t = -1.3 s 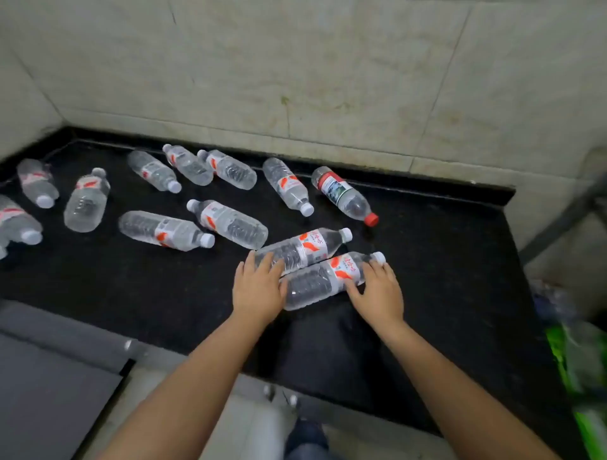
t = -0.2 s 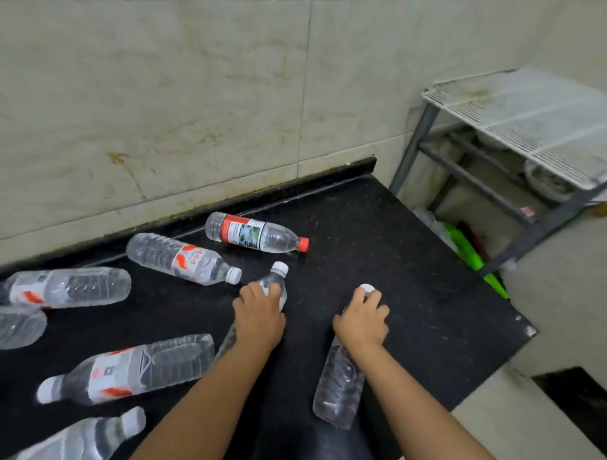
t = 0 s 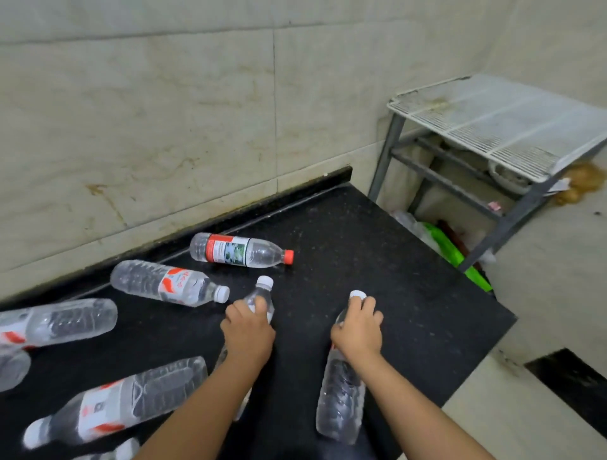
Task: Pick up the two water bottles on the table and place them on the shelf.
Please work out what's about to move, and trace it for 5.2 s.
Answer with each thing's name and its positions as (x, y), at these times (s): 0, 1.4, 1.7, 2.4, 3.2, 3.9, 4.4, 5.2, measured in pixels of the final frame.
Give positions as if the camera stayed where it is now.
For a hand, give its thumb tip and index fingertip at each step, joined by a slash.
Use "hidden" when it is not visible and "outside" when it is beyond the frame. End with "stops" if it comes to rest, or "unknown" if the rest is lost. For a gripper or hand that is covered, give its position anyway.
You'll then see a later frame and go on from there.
white-capped water bottle: (247, 341) (482, 76) (445, 58) (430, 64) (434, 68) (427, 62) (427, 63) (433, 76)
white-capped water bottle: (345, 370) (590, 60) (522, 42) (503, 47) (504, 50) (481, 44) (476, 43) hidden
left hand: (267, 367)/(258, 315) (576, 37)/(561, 17) (509, 21)/(498, 8) (504, 16)/(470, 13) outside outside outside (463, 161)/(418, 179)
right hand: (341, 320)/(354, 295) (605, 24)/outside (525, 19)/outside outside outside outside outside (461, 135)/(435, 118)

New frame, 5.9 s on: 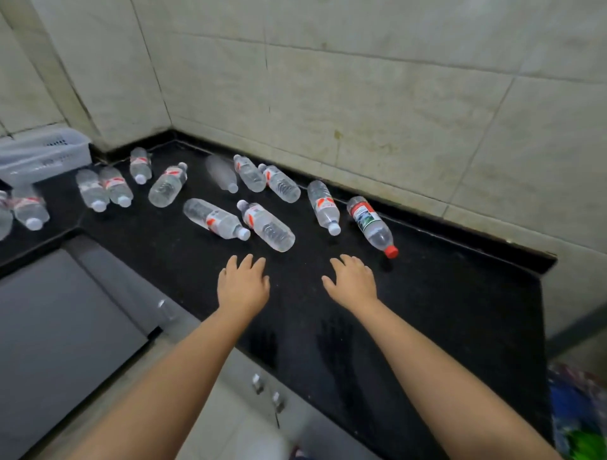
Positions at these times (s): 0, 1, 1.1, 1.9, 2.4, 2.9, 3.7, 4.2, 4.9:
white-capped water bottle: (267, 226) (267, 226) (268, 230) (279, 244) (279, 256) (308, 252) outside outside outside
white-capped water bottle: (324, 207) (306, 186) (307, 188) (320, 263) (323, 273) (330, 266) hidden hidden outside
left hand: (265, 273)/(261, 253) (279, 227)/(269, 215) (277, 239)/(267, 229) (272, 248)/(284, 246) (298, 238)/(298, 220) (321, 247)/(338, 230) outside unknown
right hand: (324, 276)/(333, 260) (308, 217)/(322, 207) (310, 215)/(325, 204) (344, 276)/(331, 264) (334, 267)/(357, 257) (345, 266)/(367, 256) unknown

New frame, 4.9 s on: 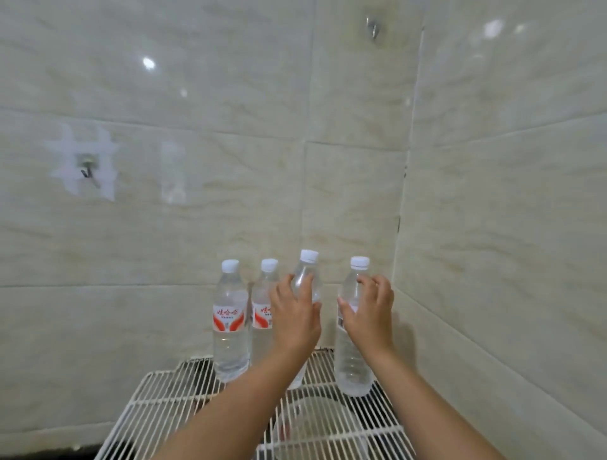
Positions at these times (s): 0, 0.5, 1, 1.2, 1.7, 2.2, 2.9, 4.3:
white-capped water bottle: (301, 318) (297, 329) (302, 331) (301, 337) (308, 318) (300, 316) (300, 316) hidden
white-capped water bottle: (355, 327) (351, 330) (355, 334) (354, 335) (349, 323) (330, 316) (330, 316) hidden
left hand: (322, 322)/(306, 283) (302, 300)/(284, 277) (306, 273)/(310, 264) (321, 275)/(303, 268) (317, 266)/(305, 254) (307, 267)/(296, 262) (294, 270)/(295, 258) unknown
right hand: (339, 304)/(356, 283) (336, 302)/(349, 283) (350, 282)/(345, 264) (349, 284)/(346, 264) (346, 275)/(349, 265) (326, 271)/(330, 263) (326, 277)/(324, 255) unknown

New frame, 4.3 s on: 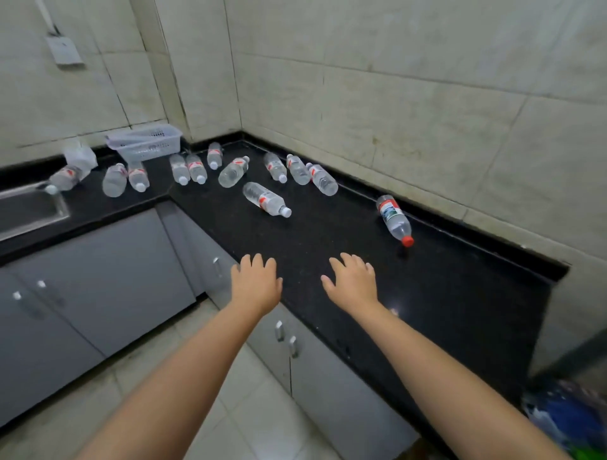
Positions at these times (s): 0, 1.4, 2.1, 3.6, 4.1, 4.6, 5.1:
white-capped water bottle: (267, 199) (269, 181) (311, 195) (319, 206) (317, 200) (402, 183) outside
red-capped water bottle: (395, 219) (395, 219) (394, 218) (361, 240) (356, 249) (441, 236) outside
left hand: (280, 275)/(269, 263) (280, 198)/(293, 189) (323, 218)/(321, 207) (339, 216)/(339, 208) (338, 212)/(339, 205) (431, 190)/(446, 169) outside
right hand: (323, 276)/(332, 256) (298, 213)/(311, 209) (380, 218)/(399, 209) (372, 221)/(388, 222) (357, 232)/(380, 225) (436, 216)/(473, 181) outside

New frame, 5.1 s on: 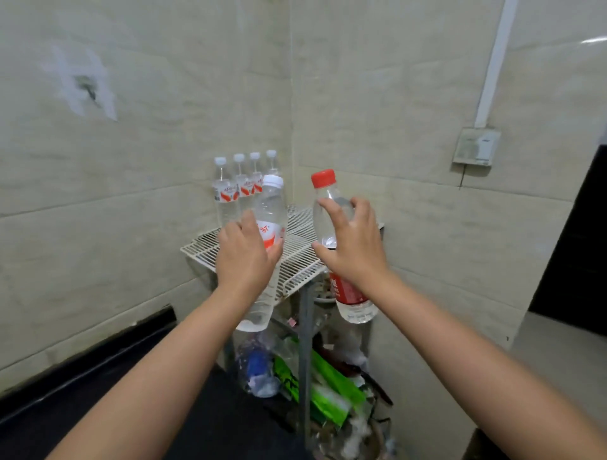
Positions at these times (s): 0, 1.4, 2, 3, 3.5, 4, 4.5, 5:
white-capped water bottle: (263, 254) (239, 199) (242, 200) (247, 196) stops
red-capped water bottle: (341, 248) (271, 184) (268, 189) (268, 188) (276, 186) (281, 188) (268, 188) (267, 187)
left hand: (280, 233)/(245, 219) (253, 203)/(235, 189) (241, 170)/(224, 157) (241, 163)/(229, 156) stops
right hand: (311, 247)/(320, 200) (256, 186)/(254, 170) (248, 163)/(249, 157) (247, 164)/(253, 162) (258, 166)/(263, 166) (266, 170)/(257, 162) (249, 165)/(249, 163) (249, 162)/(249, 161)

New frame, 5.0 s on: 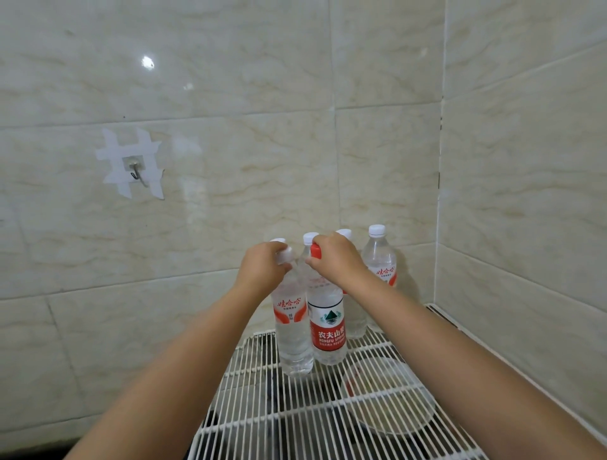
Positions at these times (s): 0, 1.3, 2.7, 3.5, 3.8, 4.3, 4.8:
left hand: (288, 263)/(282, 241) (297, 289)/(277, 240) unknown
right hand: (307, 253)/(314, 250) (317, 289)/(313, 235) unknown

